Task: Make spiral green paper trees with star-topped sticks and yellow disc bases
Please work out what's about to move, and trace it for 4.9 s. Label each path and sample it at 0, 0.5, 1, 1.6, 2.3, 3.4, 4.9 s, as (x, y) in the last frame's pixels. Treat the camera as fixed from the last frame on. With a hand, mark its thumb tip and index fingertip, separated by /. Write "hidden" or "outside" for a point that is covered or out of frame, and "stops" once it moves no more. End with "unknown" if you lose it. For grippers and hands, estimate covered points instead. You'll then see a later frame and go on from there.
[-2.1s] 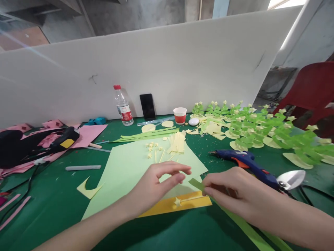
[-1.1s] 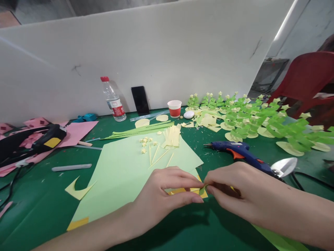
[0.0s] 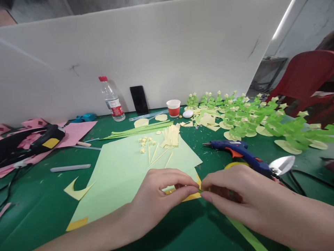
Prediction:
long green paper strip: (245, 234) (222, 230) (227, 228) (222, 230) (231, 229) (246, 239) (238, 238)
left hand: (198, 188)/(203, 196) (200, 193)/(202, 195) (194, 189)/(207, 189) (193, 188)/(203, 200) (196, 191)/(204, 194) (200, 197)/(202, 203) (198, 193)/(203, 206)
right hand: (202, 194)/(221, 214) (192, 204)/(191, 210) (197, 195)/(204, 209) (194, 199)/(199, 211) (196, 198)/(201, 212) (200, 200)/(203, 214) (201, 210)/(198, 217)

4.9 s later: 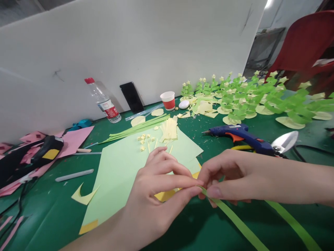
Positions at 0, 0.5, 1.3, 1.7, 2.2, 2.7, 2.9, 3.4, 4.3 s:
long green paper strip: (241, 226) (241, 230) (242, 227) (246, 225) (246, 228) (235, 228) (234, 228) (235, 230) (241, 236)
left hand: (197, 185)/(203, 198) (207, 200)/(202, 211) (196, 186)/(202, 199) (202, 196)/(205, 188) (199, 189)/(203, 197) (203, 196)/(199, 203) (204, 193)/(195, 201) (201, 191)/(199, 201) (194, 187)/(207, 195)
right hand: (202, 202)/(200, 208) (200, 202)/(199, 213) (199, 202)/(201, 208) (195, 192)/(198, 203) (199, 203)/(202, 209) (198, 201)/(198, 209) (197, 205)/(194, 206) (190, 210)/(195, 205) (200, 216)/(192, 201)

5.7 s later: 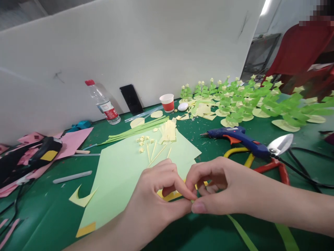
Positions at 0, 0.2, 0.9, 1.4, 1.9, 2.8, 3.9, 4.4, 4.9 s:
long green paper strip: (242, 233) (248, 231) (241, 233) (240, 237) (253, 248) (236, 238) (249, 213) (191, 202) (193, 199)
left hand: (196, 198)/(192, 212) (199, 192)/(199, 198) (187, 182)/(204, 185) (196, 198)/(195, 211) (202, 203)/(176, 218) (200, 202)/(204, 214) (197, 200)/(205, 211) (198, 193)/(187, 209) (200, 200)/(196, 207)
right hand: (191, 218)/(191, 208) (190, 209)/(188, 201) (194, 222)/(194, 205) (193, 225)/(190, 211) (191, 229)/(190, 217) (201, 230)/(194, 211) (196, 227)/(191, 205) (186, 211)/(190, 207) (202, 236)/(189, 206)

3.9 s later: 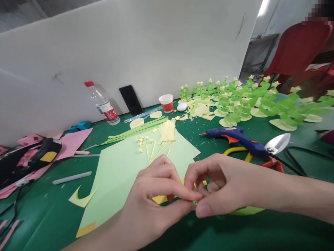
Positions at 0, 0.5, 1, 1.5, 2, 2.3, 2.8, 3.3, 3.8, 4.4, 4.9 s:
long green paper strip: (245, 211) (189, 201) (191, 198) (231, 212) (193, 199) (188, 203) (256, 218) (248, 228) (228, 218) (228, 215) (226, 210)
left hand: (195, 198)/(202, 209) (197, 192)/(185, 207) (199, 198)/(194, 206) (199, 189)/(184, 206) (192, 192)/(199, 203) (194, 195)/(177, 211) (197, 203)/(209, 213) (194, 202)/(183, 212) (195, 185)/(189, 195) (195, 189)/(179, 203) (193, 190)/(202, 201)
right hand: (193, 224)/(189, 204) (185, 210)/(188, 205) (199, 233)/(187, 204) (182, 211)/(187, 204) (195, 217)/(186, 202) (188, 215)/(187, 206) (199, 210)/(200, 210) (190, 214)/(189, 207) (183, 198)/(184, 198) (182, 204)/(185, 202) (184, 198)/(188, 200)

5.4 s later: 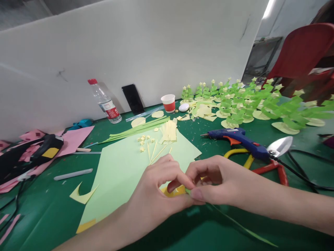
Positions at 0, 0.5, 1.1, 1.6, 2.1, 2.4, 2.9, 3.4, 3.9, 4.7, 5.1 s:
long green paper strip: (227, 217) (216, 217) (232, 220) (191, 201) (195, 199) (187, 196) (192, 188) (192, 196) (212, 201) (217, 210) (190, 196)
left hand: (199, 194)/(192, 201) (196, 199)/(193, 211) (199, 212)/(213, 229) (202, 197)/(187, 206) (198, 198)/(198, 206) (197, 195)/(180, 203) (194, 186)/(203, 200) (199, 192)/(193, 203) (195, 196)/(207, 205) (199, 206)/(209, 217) (197, 196)/(190, 205)
right hand: (187, 200)/(191, 200) (193, 217)/(193, 209) (198, 222)/(198, 216) (191, 214)/(191, 208) (205, 230)/(196, 207) (185, 208)/(187, 201) (187, 191)/(190, 196) (187, 205)/(189, 198) (185, 199)/(190, 203) (192, 211)/(197, 211) (189, 211)/(190, 206)

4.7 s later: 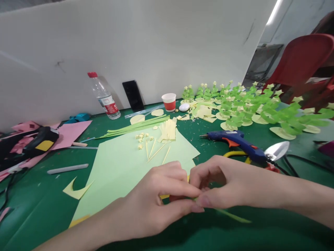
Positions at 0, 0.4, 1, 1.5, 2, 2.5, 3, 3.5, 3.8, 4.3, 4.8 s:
long green paper strip: (217, 210) (189, 195) (192, 193) (189, 195) (192, 194) (193, 194) (189, 197) (190, 193) (189, 192) (191, 173) (194, 167)
left hand: (197, 205)/(208, 216) (196, 195)/(189, 204) (194, 194)/(198, 203) (199, 195)/(187, 202) (194, 195)/(188, 199) (193, 191)/(200, 200) (192, 193)/(185, 203) (192, 189)/(193, 199) (189, 187)/(189, 197) (189, 178)/(188, 178) (187, 177)/(189, 184)
right hand: (191, 210)/(196, 210) (188, 209)/(189, 205) (191, 203)/(189, 199) (190, 207)/(190, 201) (196, 204)/(187, 197) (191, 204)/(187, 201) (189, 217)/(189, 207) (186, 205)/(189, 201) (186, 201)/(183, 194) (187, 181)/(187, 178) (194, 150)/(185, 149)

